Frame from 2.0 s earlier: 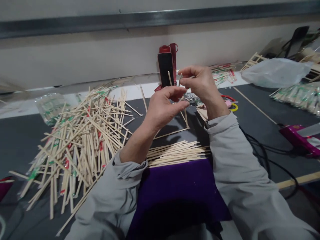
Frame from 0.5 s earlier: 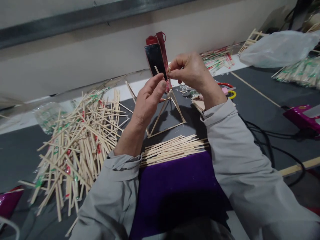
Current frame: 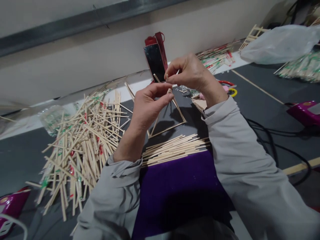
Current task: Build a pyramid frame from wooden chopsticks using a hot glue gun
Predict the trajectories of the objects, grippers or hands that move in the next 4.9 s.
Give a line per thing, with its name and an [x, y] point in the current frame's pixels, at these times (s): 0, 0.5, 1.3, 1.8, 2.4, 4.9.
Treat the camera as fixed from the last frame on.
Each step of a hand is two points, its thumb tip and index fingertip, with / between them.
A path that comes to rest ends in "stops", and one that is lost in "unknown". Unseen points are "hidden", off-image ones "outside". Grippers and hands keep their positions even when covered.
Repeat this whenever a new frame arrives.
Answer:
pink hot glue gun: [225, 87] [225, 87] [225, 87] [225, 87] [225, 87] [223, 66]
right hand: [169, 83]/[167, 81] [170, 85]/[169, 85] [169, 89]/[170, 87] [172, 89]/[170, 91] [171, 92]/[171, 94] [220, 86]/[223, 79]

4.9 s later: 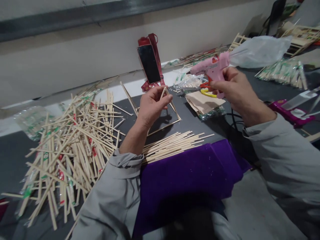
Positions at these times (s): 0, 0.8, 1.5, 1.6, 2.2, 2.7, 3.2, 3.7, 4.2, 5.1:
pink hot glue gun: [213, 68] [206, 80] [202, 82] [202, 82] [202, 82] [201, 83] [216, 71] [215, 95] [214, 96] [219, 97]
right hand: [211, 86]/[213, 80] [199, 80]/[200, 95] [195, 84]/[200, 92] [194, 84]/[200, 92] [194, 85]/[198, 93] [194, 86]/[197, 94] [212, 79]/[210, 87] [213, 97]/[215, 103] [215, 96]/[224, 108] [180, 91]/[177, 94]

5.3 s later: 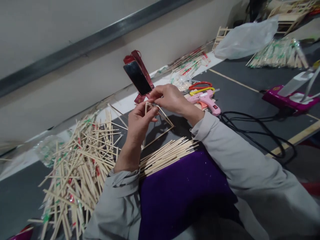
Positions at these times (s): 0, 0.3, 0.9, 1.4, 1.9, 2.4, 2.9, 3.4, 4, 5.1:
left hand: [160, 108]/[155, 102] [159, 109]/[153, 103] [158, 108]/[154, 103] [158, 106]/[148, 101] [152, 105]/[145, 108] [153, 104]/[147, 109] [155, 104]/[149, 108] [157, 104]/[148, 102] [150, 102]/[145, 97] [155, 103]/[148, 97]
right hand: [155, 101]/[150, 101] [152, 105]/[148, 101] [152, 108]/[144, 106] [152, 105]/[148, 103] stops

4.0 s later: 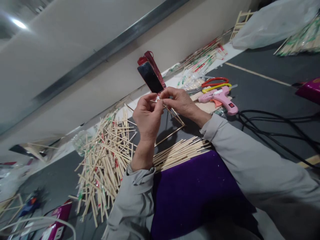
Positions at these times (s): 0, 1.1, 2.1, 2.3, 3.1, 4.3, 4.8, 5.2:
wooden chopstick frame: [165, 120] [165, 120] [164, 121] [165, 121] [162, 119] [156, 121] stops
left hand: [161, 100]/[156, 96] [165, 101]/[159, 96] [165, 101]/[160, 96] [165, 101]/[160, 96] [166, 100]/[160, 96] [166, 108]/[161, 94] [164, 107]/[159, 94] [165, 105]/[161, 94]
right hand: [161, 102]/[160, 101] [162, 104]/[161, 102] [163, 104]/[162, 103] [162, 104]/[162, 104] [160, 97]/[161, 101] [151, 98]/[158, 102] [153, 98]/[158, 103] [154, 98]/[158, 103]

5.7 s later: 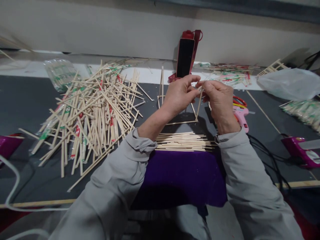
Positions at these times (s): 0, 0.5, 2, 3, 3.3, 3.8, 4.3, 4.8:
left hand: [201, 92]/[204, 81] [199, 93]/[203, 82] [200, 92]/[200, 71] [201, 89]/[201, 71] [202, 90]/[203, 71] [205, 88]/[205, 73] stops

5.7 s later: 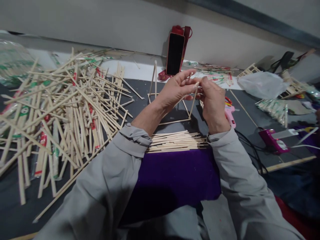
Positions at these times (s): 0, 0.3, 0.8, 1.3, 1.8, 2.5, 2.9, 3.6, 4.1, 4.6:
left hand: [198, 85]/[198, 72] [198, 88]/[197, 72] [194, 82]/[194, 73] [194, 85]/[192, 78] [187, 83]/[188, 78] [184, 80]/[187, 78] [184, 79]/[188, 85] [172, 59]/[173, 59] [161, 52]/[157, 65] [151, 65]/[153, 62]
right hand: [203, 76]/[192, 82] [206, 77]/[196, 75] [222, 70]/[220, 80] [216, 94]/[217, 95] [206, 106]/[206, 107] [208, 85]/[210, 86] [186, 77]/[188, 67] [181, 75]/[185, 69] [177, 71]/[179, 68] [174, 73]/[178, 69]

